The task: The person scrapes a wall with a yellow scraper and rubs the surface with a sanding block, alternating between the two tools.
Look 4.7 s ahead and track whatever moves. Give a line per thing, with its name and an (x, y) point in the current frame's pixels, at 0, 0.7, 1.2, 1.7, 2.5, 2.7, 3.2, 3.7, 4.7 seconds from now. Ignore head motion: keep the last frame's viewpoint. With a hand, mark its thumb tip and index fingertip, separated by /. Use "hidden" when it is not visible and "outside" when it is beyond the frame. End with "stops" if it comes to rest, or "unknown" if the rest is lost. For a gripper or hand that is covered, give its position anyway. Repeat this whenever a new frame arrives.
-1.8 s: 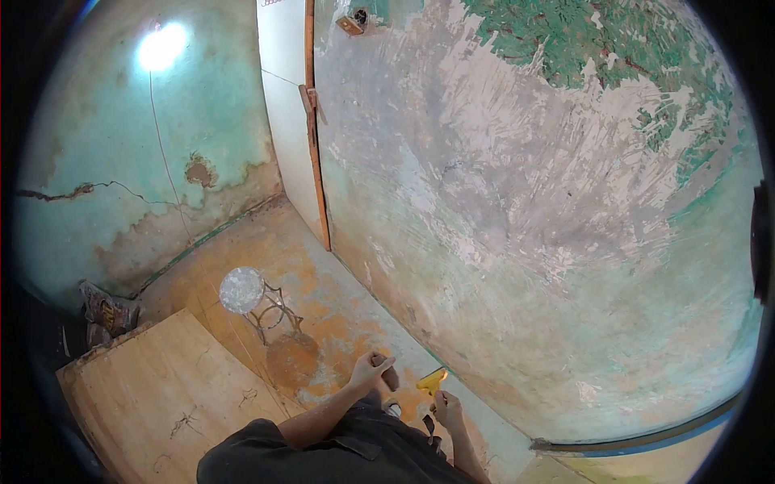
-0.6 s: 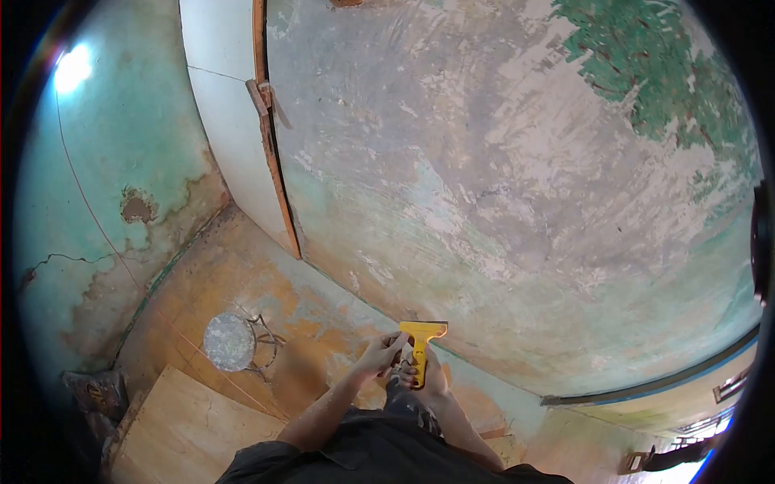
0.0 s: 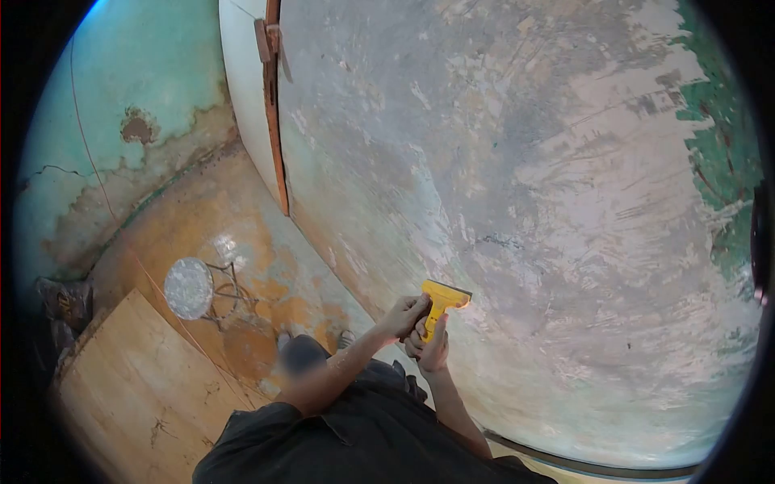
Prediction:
yellow scraper: (441, 301) (453, 265) (455, 247) (453, 243) (449, 234) (449, 245) (443, 247) (444, 235) (443, 227)
left hand: (426, 293)/(436, 312) (438, 258)/(448, 275) (439, 243)/(448, 263) (438, 235)/(443, 256) (434, 221)/(440, 241) (430, 238)/(439, 258) (428, 229)/(436, 248) (428, 229)/(436, 246) (424, 220)/(431, 238)
right hand: (450, 314)/(423, 333) (460, 275)/(434, 296) (461, 265)/(434, 286) (458, 256)/(432, 279) (457, 245)/(432, 268) (452, 257)/(428, 282) (451, 245)/(428, 272) (452, 240)/(429, 268) (448, 235)/(423, 260)

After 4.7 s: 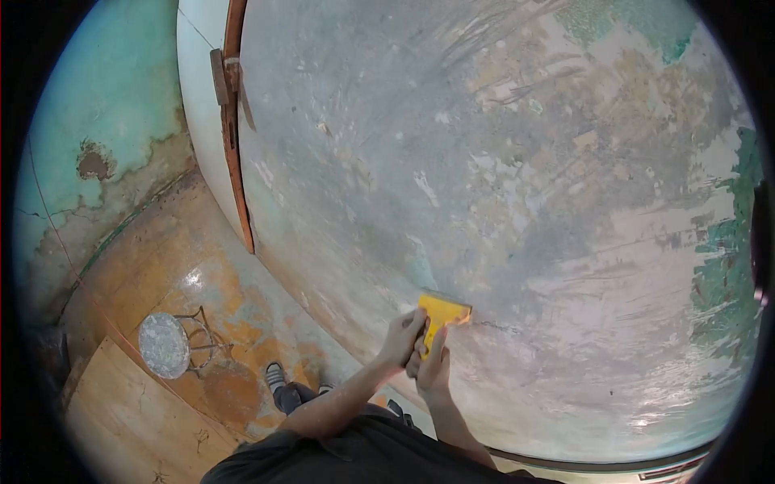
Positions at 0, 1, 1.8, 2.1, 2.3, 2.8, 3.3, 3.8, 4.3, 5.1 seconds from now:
yellow scraper: (441, 315) (448, 311) (442, 278) (443, 309) (442, 291) (447, 319) (444, 304) (438, 275) (435, 273) (440, 283)
left hand: (419, 306)/(428, 323) (426, 296)/(436, 311) (418, 276)/(432, 292) (422, 302)/(432, 318) (420, 288)/(430, 305) (427, 307)/(435, 320) (424, 293)/(432, 309) (418, 274)/(429, 290) stops
right hand: (449, 328)/(424, 352) (457, 320)/(432, 344) (454, 301)/(427, 328) (450, 325)/(424, 347) (453, 314)/(427, 338) (454, 326)/(428, 351) (452, 316)/(426, 342) (449, 300)/(424, 325) (448, 297)/(422, 322) (445, 292)/(417, 316)

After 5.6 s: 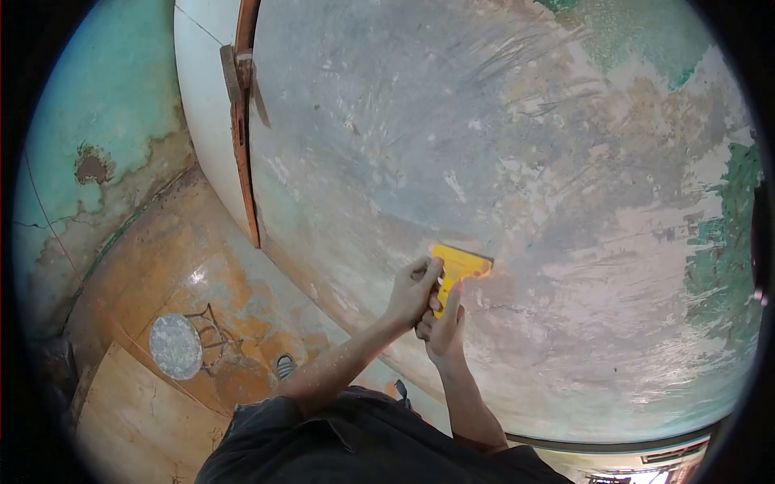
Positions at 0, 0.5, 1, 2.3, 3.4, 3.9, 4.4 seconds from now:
yellow scraper: (458, 267) (453, 221) (458, 299) (457, 291) (452, 281) (451, 270) (450, 280)
left hand: (438, 261)/(441, 278) (433, 228)/(440, 246) (440, 298)/(447, 317) (441, 288)/(448, 302) (432, 276)/(442, 288) stops
right hand: (464, 283)/(437, 308) (464, 249)/(437, 279) (463, 317)/(439, 338) (465, 308)/(441, 331) (459, 296)/(439, 320) (461, 287)/(440, 312) (457, 289)/(436, 316)

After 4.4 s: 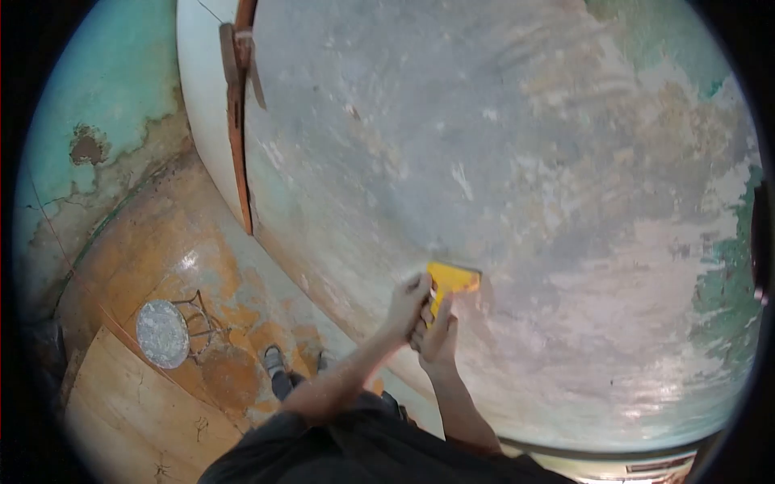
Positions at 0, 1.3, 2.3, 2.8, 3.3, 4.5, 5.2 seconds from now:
yellow scraper: (449, 282) (451, 265) (452, 276) (484, 247) (487, 200) (478, 208) (505, 244)
left hand: (427, 275)/(435, 289) (422, 256)/(431, 272) (432, 269)/(435, 289) (457, 238)/(461, 256) (459, 196)/(463, 219) (454, 201)/(450, 226) (488, 223)/(476, 248)
right hand: (457, 292)/(432, 320) (456, 280)/(430, 310) (461, 294)/(434, 321) (490, 268)/(454, 294) (500, 236)/(457, 266) (485, 239)/(440, 263) (508, 271)/(459, 284)

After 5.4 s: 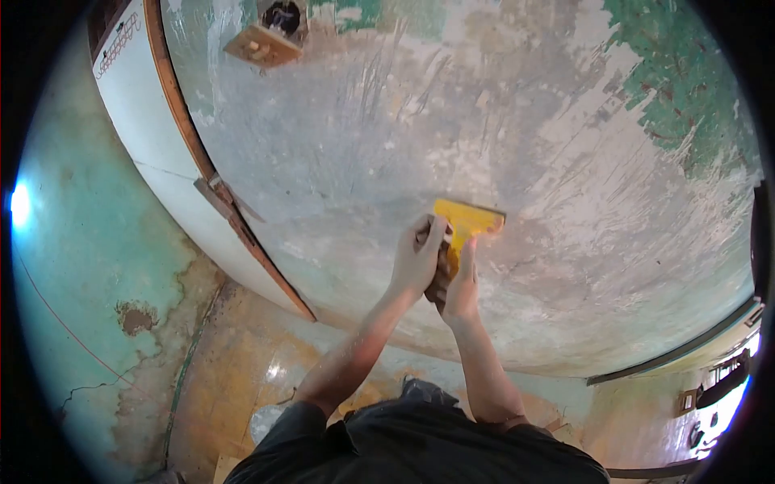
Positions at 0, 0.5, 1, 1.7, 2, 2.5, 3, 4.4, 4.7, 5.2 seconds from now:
yellow scraper: (464, 223) (464, 167) (453, 177) (477, 198) (481, 203) (490, 178) (486, 157) (503, 183) (500, 205) (509, 203)
left hand: (441, 214)/(446, 232) (437, 165)/(445, 187) (427, 170)/(435, 190) (453, 192)/(457, 217) (457, 198)/(461, 221) (465, 181)/(469, 205) (461, 160)/(465, 183) (480, 176)/(482, 203) (478, 189)/(480, 212) (488, 189)/(490, 213)
right hand: (478, 232)/(447, 261) (481, 192)/(449, 227) (468, 195)/(427, 221) (492, 217)/(459, 250) (494, 221)/(462, 252) (506, 207)/(460, 227) (502, 187)/(464, 214) (513, 209)/(479, 232) (513, 217)/(478, 242) (521, 223)/(488, 252)

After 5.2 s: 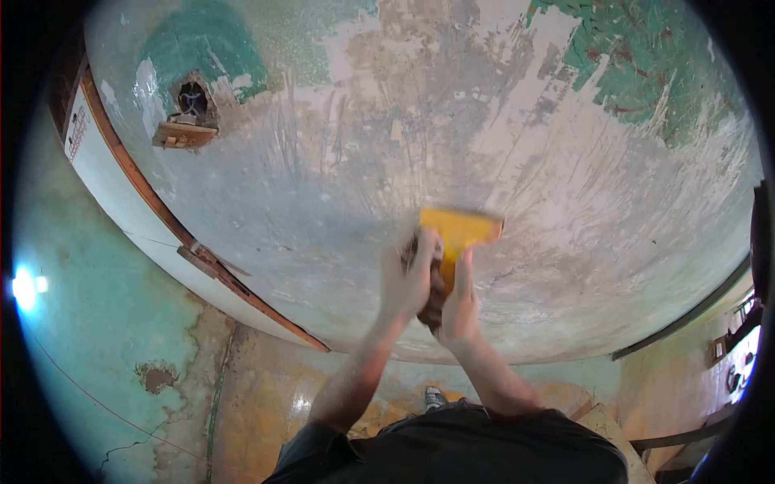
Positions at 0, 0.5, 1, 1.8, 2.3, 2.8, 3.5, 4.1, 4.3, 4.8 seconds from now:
yellow scraper: (458, 231) (470, 175) (458, 342) (371, 331) (355, 333) (337, 319) (308, 308) (296, 307) (308, 303) (309, 307)
left hand: (429, 223)/(439, 246) (437, 186)/(447, 213) (384, 352)/(377, 356) (356, 329)/(371, 336) (343, 322)/(359, 337) (338, 331)/(340, 343) (307, 315)/(301, 326) (295, 314)/(297, 325) (305, 309)/(305, 320) (307, 312)/(307, 321)
right hand: (475, 249)/(444, 287) (489, 211)/(453, 250) (463, 350)/(451, 364) (363, 346)/(379, 339) (343, 350)/(362, 342) (323, 336)/(340, 330) (296, 321)/(307, 320) (284, 316)/(297, 316) (294, 315)/(307, 314) (295, 318)/(306, 318)

